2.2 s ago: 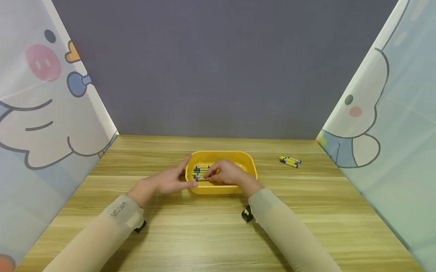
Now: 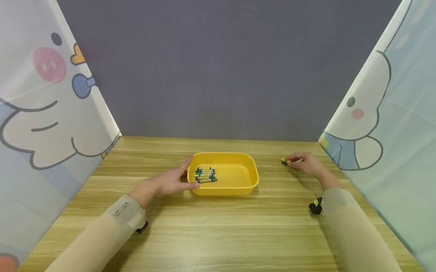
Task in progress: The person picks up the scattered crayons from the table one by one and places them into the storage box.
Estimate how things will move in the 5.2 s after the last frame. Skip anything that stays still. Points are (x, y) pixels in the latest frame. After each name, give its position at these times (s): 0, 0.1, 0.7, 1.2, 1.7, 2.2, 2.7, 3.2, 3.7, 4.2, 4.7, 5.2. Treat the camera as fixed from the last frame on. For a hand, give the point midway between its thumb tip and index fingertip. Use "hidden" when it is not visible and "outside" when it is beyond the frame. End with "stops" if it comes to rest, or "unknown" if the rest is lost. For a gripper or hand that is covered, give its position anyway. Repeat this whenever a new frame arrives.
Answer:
dark blue crayon: hidden hidden (292, 166) (288, 168) (271, 159) (242, 155) (219, 164) (207, 175) (205, 181) stops
right hand: (290, 163) (293, 164) (299, 170) (297, 173) (279, 163) (249, 158) (225, 167) (210, 178) (209, 184) (210, 184) (227, 162) (273, 158)

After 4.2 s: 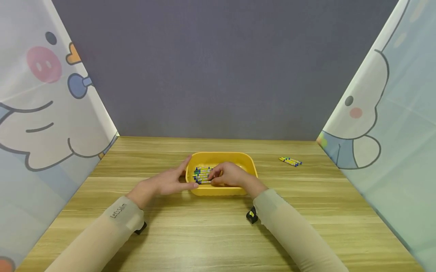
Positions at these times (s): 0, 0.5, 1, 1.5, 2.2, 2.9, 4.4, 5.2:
golden yellow crayon: (289, 162) (289, 162) (288, 162) (287, 161) (286, 165) (260, 155) (226, 168) (226, 170)
right hand: (208, 185) (225, 162) (272, 157) (293, 163) (294, 169) (265, 158) (228, 169) (227, 171)

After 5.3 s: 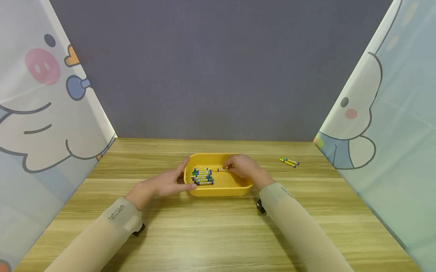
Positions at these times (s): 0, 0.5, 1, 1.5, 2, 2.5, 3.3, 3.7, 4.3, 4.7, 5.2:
bright yellow crayon: (288, 163) (288, 163) (288, 163) (288, 163) (287, 163) (285, 164) (264, 156) (248, 155) (225, 158) (218, 165) (221, 171)
right hand: (225, 172) (225, 170) (229, 157) (279, 156) (295, 166) (293, 168) (271, 159) (254, 158) (231, 161) (223, 166) (225, 172)

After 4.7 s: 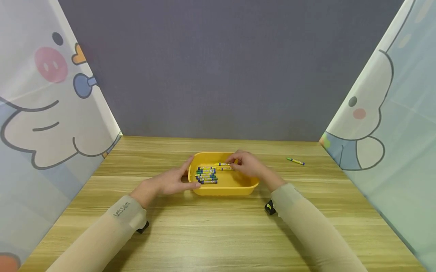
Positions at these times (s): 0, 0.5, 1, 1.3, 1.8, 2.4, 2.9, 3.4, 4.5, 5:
bright yellow crayon: (223, 164) (225, 170) stops
light green crayon: (296, 161) (296, 161) (296, 161) (296, 161) (296, 161) (296, 161) (296, 161) (296, 161) (271, 154) (249, 155)
right hand: (227, 166) (229, 172) (229, 175) (229, 174) (228, 169) (264, 150) (297, 157) (303, 164) (275, 156) (253, 158)

